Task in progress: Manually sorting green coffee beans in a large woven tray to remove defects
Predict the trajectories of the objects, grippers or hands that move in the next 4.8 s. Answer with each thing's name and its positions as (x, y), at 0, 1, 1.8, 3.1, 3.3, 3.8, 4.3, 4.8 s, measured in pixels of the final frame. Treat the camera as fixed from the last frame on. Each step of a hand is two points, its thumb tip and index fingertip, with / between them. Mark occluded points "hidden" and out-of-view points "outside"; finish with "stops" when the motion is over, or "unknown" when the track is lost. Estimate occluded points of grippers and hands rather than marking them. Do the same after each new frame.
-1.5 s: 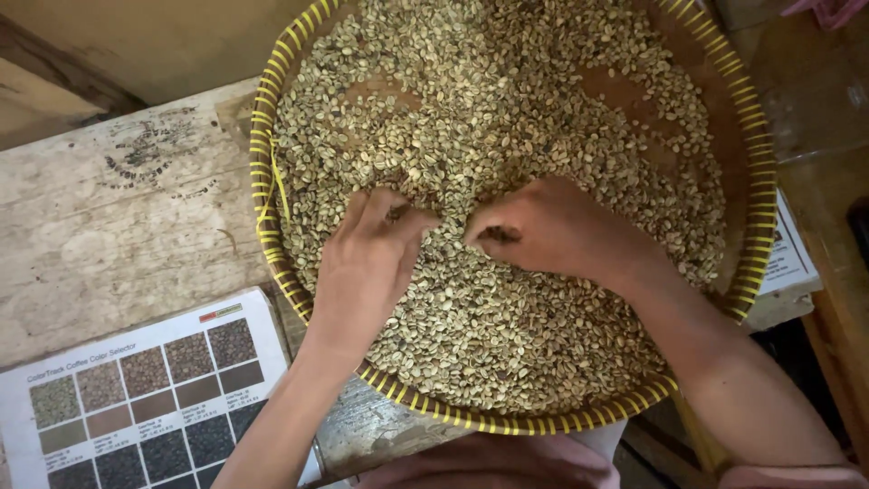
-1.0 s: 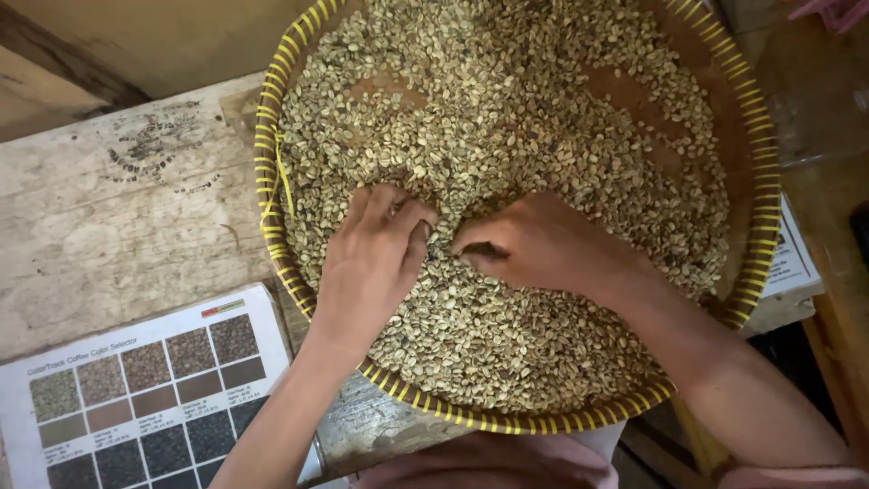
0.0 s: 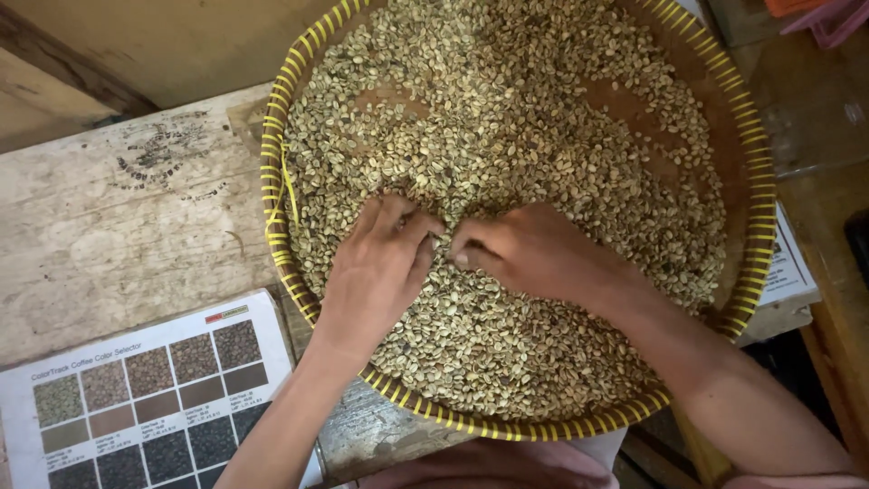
left hand: (420, 242)/(434, 236) (432, 249)/(445, 235) (411, 241)/(440, 222) (424, 238)/(429, 223) (450, 249)/(449, 233) (426, 244)/(438, 235) (443, 258)/(453, 245) (419, 238)/(442, 233)
right hand: (475, 251)/(459, 245) (498, 195)/(471, 200) (514, 183)/(489, 190) (502, 243)/(501, 232) (528, 264)/(522, 234) (481, 252)/(464, 218) (505, 226)/(497, 215) (487, 260)/(471, 246)

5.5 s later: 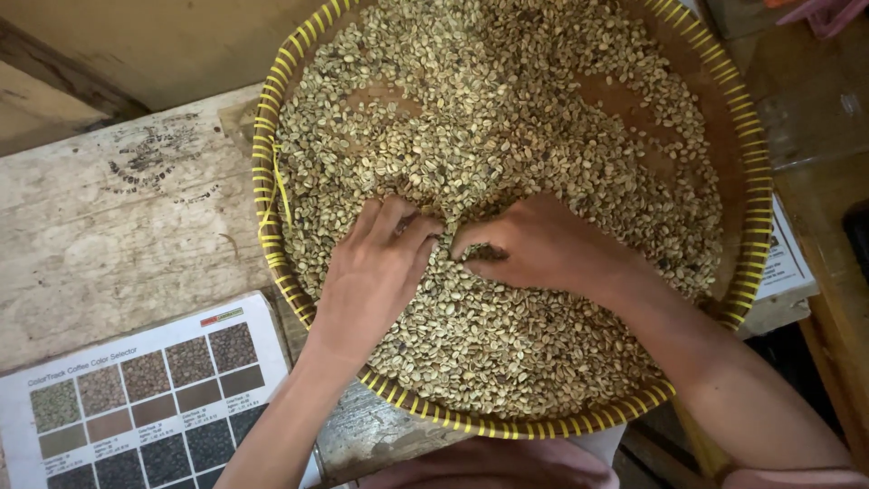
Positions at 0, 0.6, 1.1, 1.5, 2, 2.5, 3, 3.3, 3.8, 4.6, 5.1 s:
small handful of defective coffee beans: hidden hidden hidden (505, 225) (510, 186) (539, 177) hidden hidden hidden hidden hidden
left hand: (422, 240)/(436, 235) (428, 247)/(440, 238) (440, 257)/(450, 245) (439, 258)/(441, 243) (434, 241)/(443, 214) (426, 249)/(454, 230) (461, 275)/(469, 245) (416, 248)/(440, 237) (398, 239)/(431, 223) (427, 238)/(437, 231) (426, 236)/(441, 230)
right hand: (472, 265)/(455, 246) (493, 222)/(481, 209) (514, 183)/(496, 214) (497, 179)/(454, 209) (513, 168)/(478, 154) (523, 152)/(494, 140) (517, 173)/(501, 184) (546, 228)/(526, 213) (507, 257)/(496, 230) (484, 270)/(469, 241) (499, 231)/(471, 204)

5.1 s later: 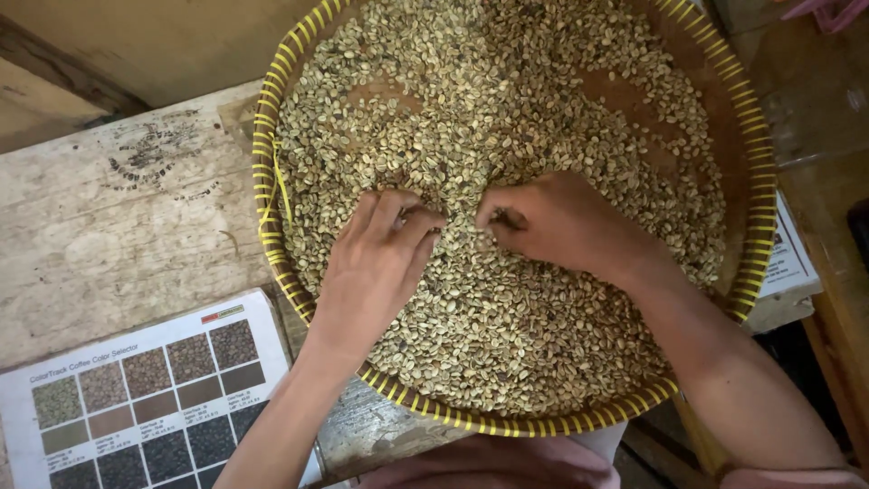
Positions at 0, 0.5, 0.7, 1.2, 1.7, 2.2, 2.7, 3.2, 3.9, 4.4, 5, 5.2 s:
left hand: (426, 234)/(441, 228) (404, 231)/(430, 226) (388, 228)/(418, 220) (395, 229)/(428, 219) (414, 228)/(429, 222) (414, 232)/(425, 229) (408, 232)/(420, 228) (412, 225)/(425, 214) (402, 235)/(440, 220) (388, 230)/(424, 218) (403, 229)/(421, 221) (403, 229)/(418, 221)
right hand: (499, 230)/(472, 202) (487, 246)/(451, 234) (499, 238)/(469, 236) (500, 237)/(461, 214) (507, 213)/(487, 204) (463, 237)/(450, 231) (473, 212)/(465, 204) (501, 181)/(483, 199) (483, 229)/(472, 228) (477, 236)/(458, 233) (473, 236)/(451, 229) (463, 242)/(444, 233)

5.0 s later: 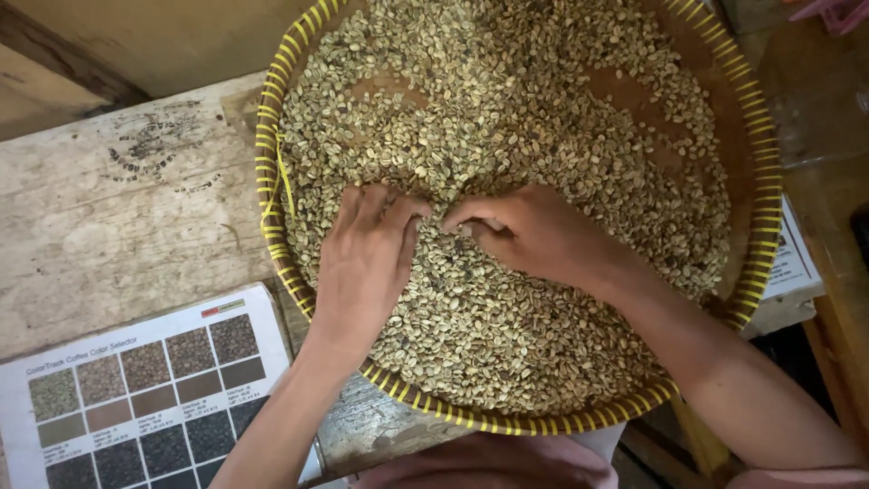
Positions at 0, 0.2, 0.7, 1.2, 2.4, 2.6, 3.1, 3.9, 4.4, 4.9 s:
left hand: (407, 225)/(425, 217) (407, 225)/(423, 217) (415, 228)/(428, 219) (439, 244)/(448, 232) (439, 241)/(445, 225) (409, 232)/(435, 227) (450, 252)/(460, 225) (387, 219)/(416, 203) (383, 219)/(415, 201) (415, 219)/(434, 208)
right hand: (478, 233)/(456, 225) (467, 239)/(448, 229) (471, 215)/(461, 213) (499, 175)/(497, 211) (487, 201)/(473, 215) (481, 233)/(471, 225) (481, 216)/(474, 195) (492, 199)/(466, 170) (495, 237)/(469, 232) (464, 221)/(448, 210)

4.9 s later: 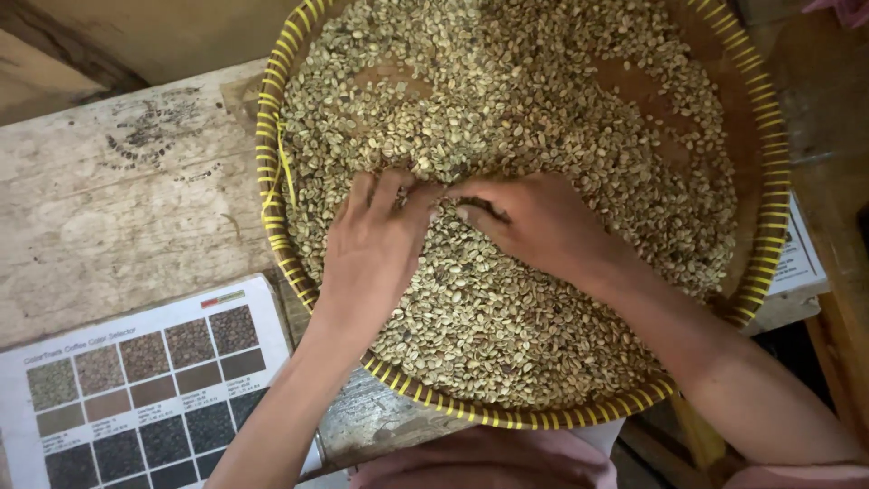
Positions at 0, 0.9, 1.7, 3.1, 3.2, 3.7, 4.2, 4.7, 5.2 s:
small handful of defective coffee beans: hidden hidden hidden (507, 180) (513, 173) (581, 133) hidden hidden hidden
left hand: (420, 211)/(439, 200) (419, 217)/(433, 215) (428, 215)/(437, 209) (437, 226)/(440, 210) (438, 225)/(443, 209) (449, 227)/(449, 210) (465, 215)/(470, 194) (443, 208)/(448, 203) (447, 205)/(448, 196)
right hand: (470, 213)/(453, 202) (462, 208)/(454, 203) (506, 171)/(515, 198) (525, 192)/(463, 146) (526, 173)/(469, 138) (590, 91)/(528, 88) (707, 67)/(743, 115) outside outside

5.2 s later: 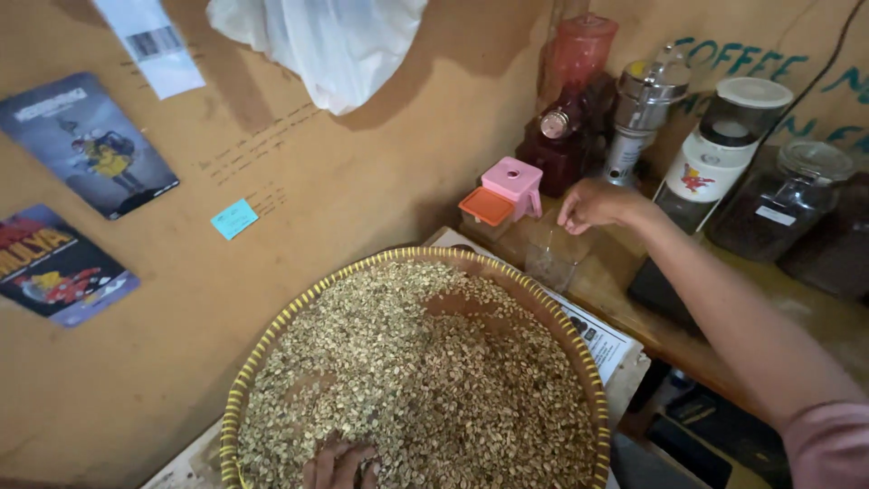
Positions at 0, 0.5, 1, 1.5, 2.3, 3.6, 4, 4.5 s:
left hand: (374, 460)/(373, 452) (375, 462)/(370, 445) (380, 468)/(373, 449) (379, 466)/(374, 445) (363, 465)/(358, 438) (380, 480)/(387, 445) (366, 453)/(357, 434) (347, 469)/(370, 433)
right hand: (573, 220)/(560, 227) (572, 230)/(555, 226) (578, 222)/(545, 223) (582, 237)/(548, 225) (427, 423)/(401, 356) (431, 395)/(401, 385) (421, 389)/(414, 382) (418, 404)/(413, 389)

